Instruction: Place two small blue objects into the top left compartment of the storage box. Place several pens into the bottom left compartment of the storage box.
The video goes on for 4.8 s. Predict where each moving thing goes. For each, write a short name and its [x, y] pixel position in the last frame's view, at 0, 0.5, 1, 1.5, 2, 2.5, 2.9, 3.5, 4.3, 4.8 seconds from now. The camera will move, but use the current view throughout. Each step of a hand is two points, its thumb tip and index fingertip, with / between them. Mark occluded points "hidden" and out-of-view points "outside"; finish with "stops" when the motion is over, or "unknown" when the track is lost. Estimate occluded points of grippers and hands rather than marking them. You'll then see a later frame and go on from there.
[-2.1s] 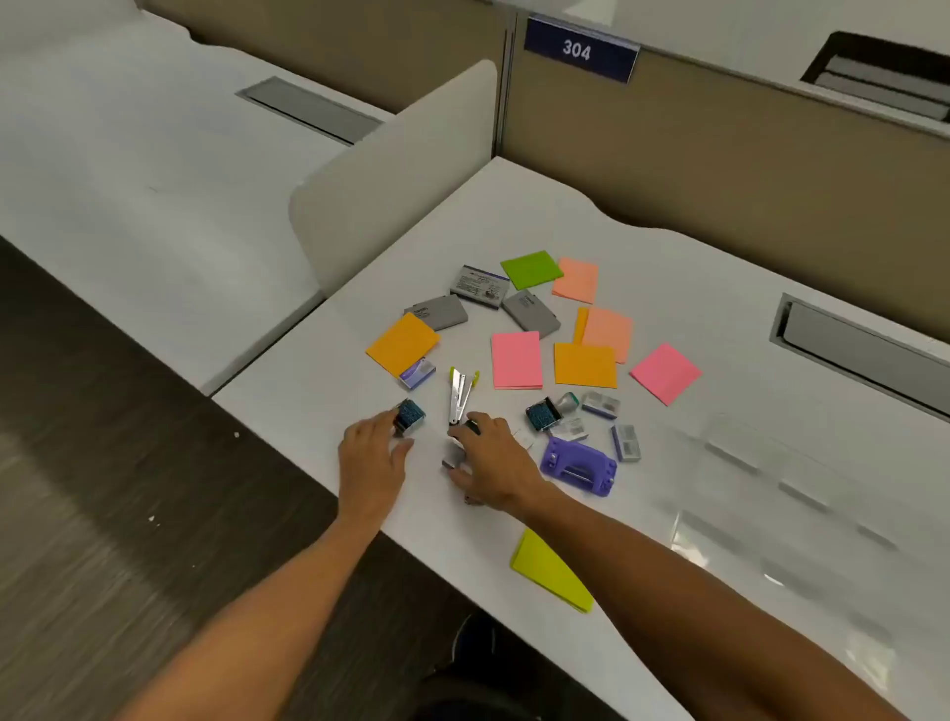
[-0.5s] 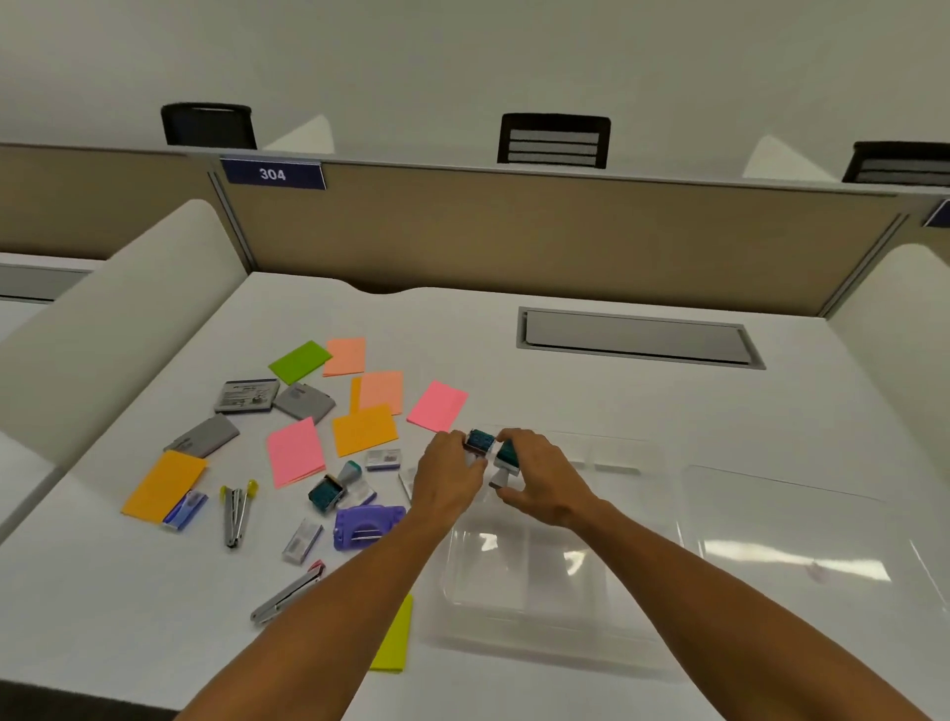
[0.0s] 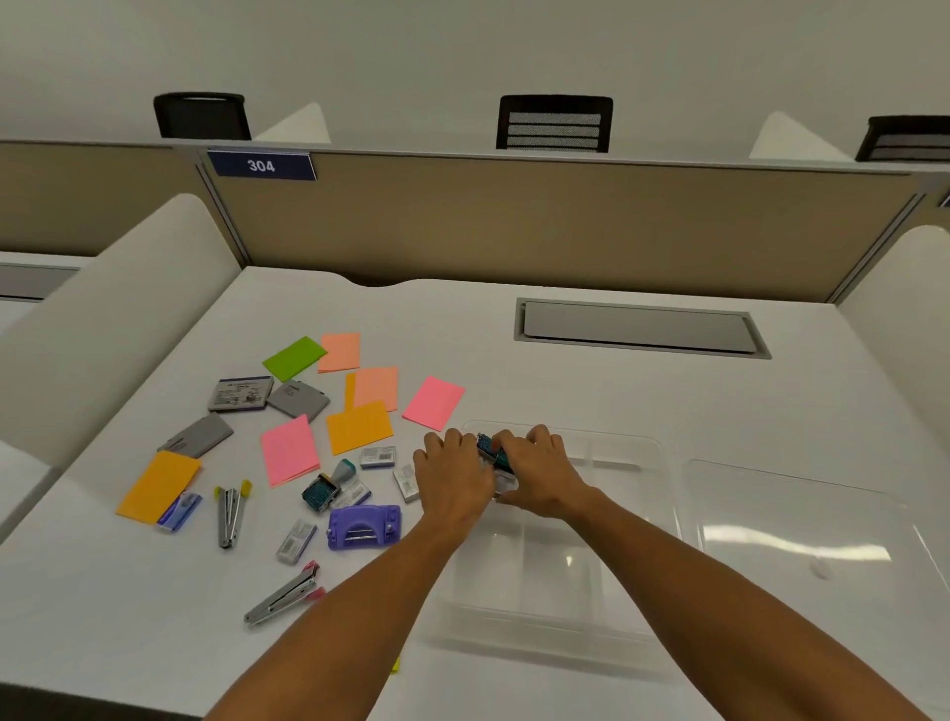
silver stapler with pink tips: [285, 596] [285, 596] [285, 596] [285, 596] [296, 579] [289, 587] [204, 590] [155, 609] [201, 561] [340, 513]
silver stapler with yellow tips: [230, 514] [230, 514] [230, 514] [230, 514] [230, 514] [230, 514] [230, 514] [226, 499] [277, 522] [428, 503]
left hand: [488, 459]/[470, 443] [487, 463]/[469, 443] [429, 498]/[413, 479] [322, 598]/[307, 574] [317, 585]/[288, 566] [303, 592]/[285, 577] [225, 591]/[213, 593] [173, 601]/[159, 589] [215, 557]/[213, 555] [360, 511]/[332, 492]
right hand: [487, 491]/[496, 446] [486, 474]/[491, 437] [433, 510]/[429, 455] [377, 558]/[371, 498] [334, 654]/[335, 566] [327, 653]/[335, 565] [265, 574]/[266, 530] [212, 557]/[219, 519] [277, 549]/[268, 482] [404, 518]/[419, 456]

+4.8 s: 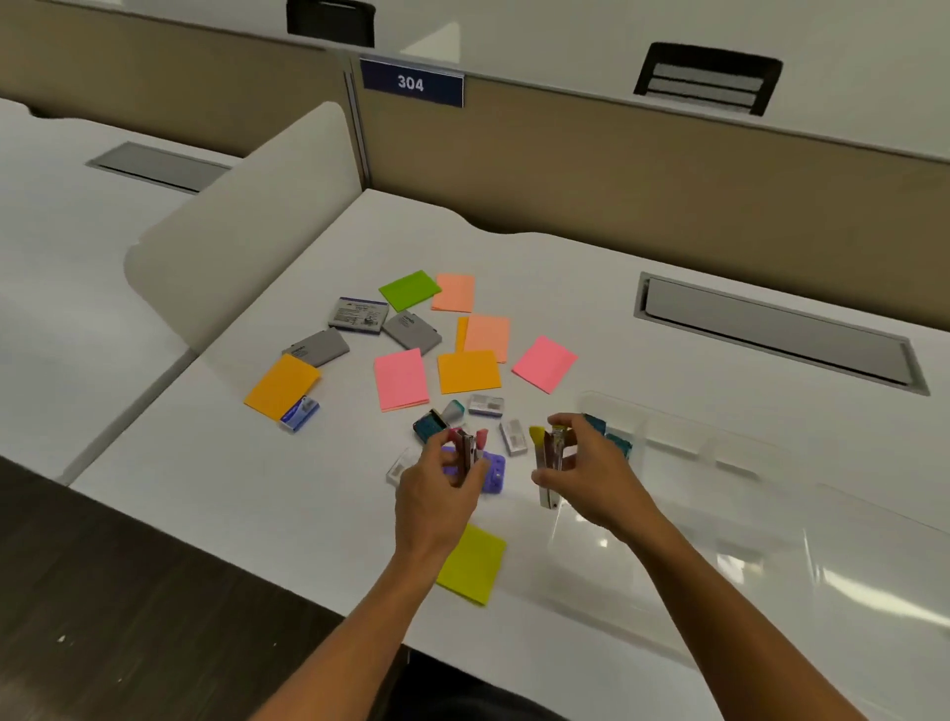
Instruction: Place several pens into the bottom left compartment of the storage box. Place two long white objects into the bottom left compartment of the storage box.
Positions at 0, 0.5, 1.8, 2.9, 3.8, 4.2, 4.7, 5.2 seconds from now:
silver stapler with pink tips: [466, 453] [579, 487] [586, 507] hidden [562, 536] stops
silver stapler with yellow tips: [549, 464] [613, 512] [591, 508] hidden hidden hidden hidden [608, 561]
small white staple box: [399, 470] [399, 470] [399, 470] [399, 470] [408, 470] [412, 471] [427, 464] [501, 463]
small white staple box: [514, 436] [514, 436] [514, 436] [514, 436] [502, 427] [501, 429] [510, 422] [575, 454]
left hand: [488, 457]/[458, 432] [591, 493]/[561, 449] [590, 510]/[574, 488] [518, 486]/[505, 458] [422, 479]/[414, 440] [413, 480]/[414, 447] [426, 474]/[424, 446] [518, 471]/[502, 437]
right hand: [530, 474]/[549, 416] [588, 519]/[620, 466] [587, 540]/[613, 536] [531, 487]/[544, 454] [492, 444]/[503, 404] [492, 444]/[505, 422] [498, 437]/[506, 410] [550, 457]/[562, 433]

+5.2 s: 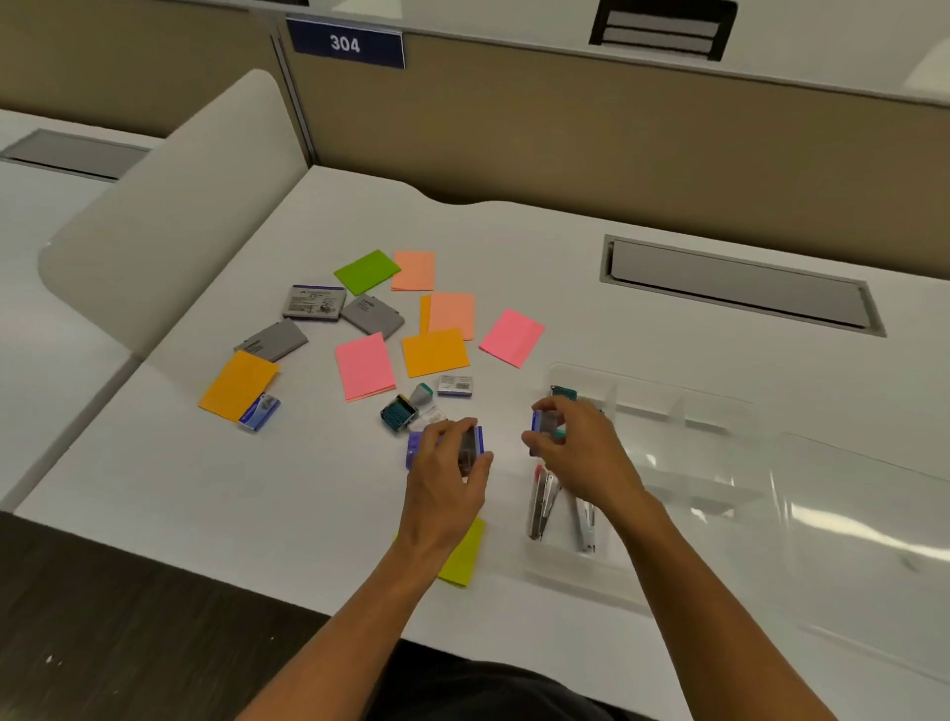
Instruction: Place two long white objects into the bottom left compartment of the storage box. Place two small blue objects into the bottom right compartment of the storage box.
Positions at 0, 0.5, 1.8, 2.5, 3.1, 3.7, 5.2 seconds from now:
small white staple box: [471, 444] [591, 467] [636, 505] [628, 502] stops
small white staple box: [545, 428] [674, 464] [646, 506] stops
small blue staple box: [260, 412] [260, 412] [260, 412] [260, 412] [260, 412] hidden [468, 408]
small white staple box: [454, 385] [454, 385] [454, 385] [454, 385] [454, 385] [443, 387] [589, 415]
left hand: [489, 451]/[470, 417] [616, 488]/[597, 437] [642, 518]/[639, 470] [556, 489]/[525, 419] [368, 453]/[313, 411] [310, 423]/[275, 390] [478, 422]/[457, 382]
right hand: [521, 433]/[531, 407] [654, 488]/[676, 438] [639, 516]/[651, 472] [547, 473]/[572, 413] [455, 428]/[463, 377] [449, 414]/[430, 372] [582, 433]/[588, 390]

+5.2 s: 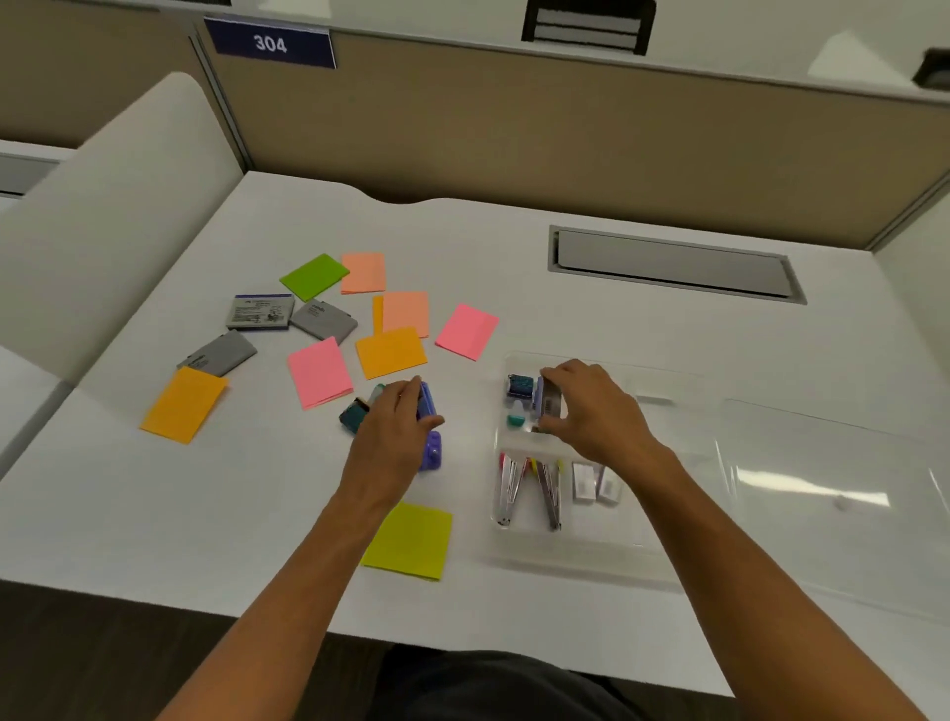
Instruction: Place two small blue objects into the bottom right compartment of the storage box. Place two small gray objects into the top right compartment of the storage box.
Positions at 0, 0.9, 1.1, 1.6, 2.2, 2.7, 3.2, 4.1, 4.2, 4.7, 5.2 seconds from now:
small blue staple box: [425, 401] [602, 496] [603, 502] [609, 509] [597, 518] stops
small white staple box: [545, 398] [615, 498] [614, 501] [610, 495] hidden hidden hidden hidden hidden hidden hidden
teal self-inking stamp: [358, 412] [358, 412] [358, 412] [358, 412] [358, 412] [358, 412] [365, 410] [361, 389] [371, 383] [456, 372] [537, 389]
small white staple box: [389, 420] [389, 420] [389, 420] [389, 420] [389, 420] [389, 420] [396, 414] [402, 394] [415, 391] [525, 416] [612, 469]
left hand: [438, 416]/[414, 379] [609, 521]/[594, 475] [607, 526]/[589, 482] [615, 518]/[594, 473] [538, 459]/[523, 419] [405, 427]/[380, 401] [376, 420]/[357, 396] [367, 404]/[349, 373] [376, 398]/[359, 365] [466, 383]/[451, 377] [535, 404]/[527, 393]
right hand: [539, 417]/[542, 375] [600, 515]/[616, 476] [599, 524]/[614, 488] [598, 504]/[609, 467] [528, 446]/[540, 399] [440, 452]/[445, 389] [391, 407]/[392, 394] [375, 404]/[404, 395] [391, 401]/[415, 391] [510, 426]/[523, 401] [595, 477]/[618, 443]

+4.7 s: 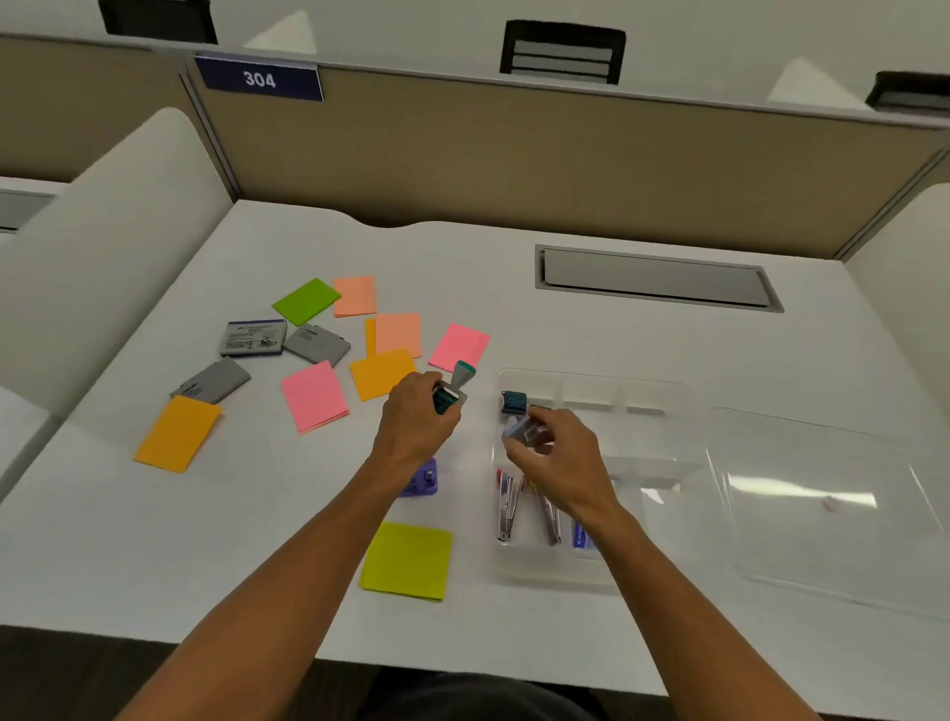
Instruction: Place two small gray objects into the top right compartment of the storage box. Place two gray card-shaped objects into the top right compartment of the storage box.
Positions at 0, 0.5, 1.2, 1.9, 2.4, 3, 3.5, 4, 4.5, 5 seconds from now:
teal self-inking stamp: [451, 391] [533, 404] [538, 408] stops
small white staple box: [521, 431] [608, 480] [599, 497] [598, 487] [597, 479] stops
flat gray case: [212, 382] [212, 382] [212, 382] [212, 382] [212, 382] [212, 382] [212, 382] [226, 377] [247, 386] [256, 375]
flat gray case: [316, 345] [316, 345] [316, 345] [316, 345] [316, 345] [316, 345] [316, 345] [306, 340] [311, 349] [331, 326]
orange sticky note pad: [178, 433] [178, 433] [178, 433] [178, 433] [178, 433] [178, 433] [178, 433] [160, 448] [204, 450] [220, 470]
left hand: [462, 401]/[446, 396] [530, 419]/[522, 408] [534, 418]/[524, 391] [528, 414]/[518, 387] [441, 415]/[429, 394] [330, 435]/[313, 417] [259, 402]/[230, 376] [249, 390]/[217, 356] [257, 399]/[237, 361] [268, 392]/[243, 346]
right hand: [507, 441]/[518, 417] [592, 489]/[612, 454] [589, 498]/[606, 476] [570, 454]/[579, 432] [467, 457]/[466, 424] [380, 477]/[373, 427] [316, 409]/[321, 363] [299, 355]/[317, 317] [313, 365]/[323, 337] [323, 349]/[340, 299]

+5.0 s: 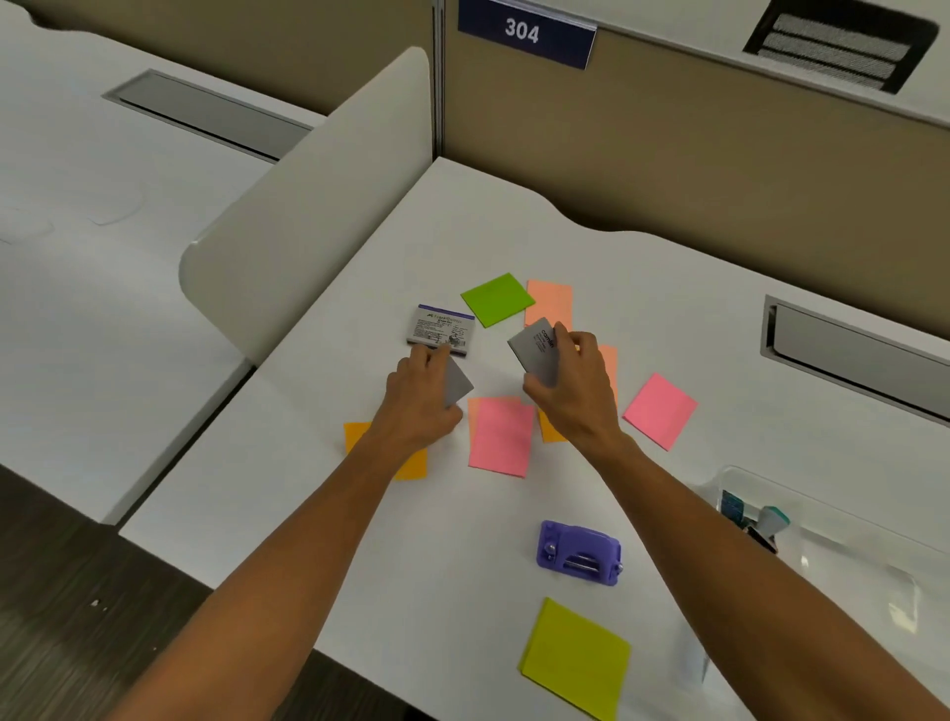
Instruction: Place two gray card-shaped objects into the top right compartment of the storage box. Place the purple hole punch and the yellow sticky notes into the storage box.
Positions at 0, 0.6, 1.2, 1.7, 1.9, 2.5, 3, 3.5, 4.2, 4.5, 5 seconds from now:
flat gray case: [448, 384] [533, 415] [738, 500] [872, 592] [860, 599] [830, 606] [854, 613] stops
flat gray case: [537, 351] [682, 431] [881, 534] [942, 607] outside [947, 612] [855, 563] [811, 552] [819, 570] stops
left hand: [457, 407]/[442, 346] [545, 442]/[530, 369] [740, 533]/[726, 441] [840, 610]/[894, 573] [818, 588]/[886, 593] [797, 577]/[864, 600] [829, 575]/[832, 545] [761, 564]/[763, 539] [603, 533]/[605, 505] [527, 539]/[525, 510] [452, 527]/[434, 482]
right hand: [527, 378]/[559, 325] [663, 461]/[716, 403] [863, 559]/[933, 515] [928, 632]/outside [939, 641]/outside [932, 625]/outside [847, 575]/[897, 550] [806, 560]/[834, 562] [735, 523]/[764, 470] [634, 550]/[644, 486] [568, 566]/[575, 502]

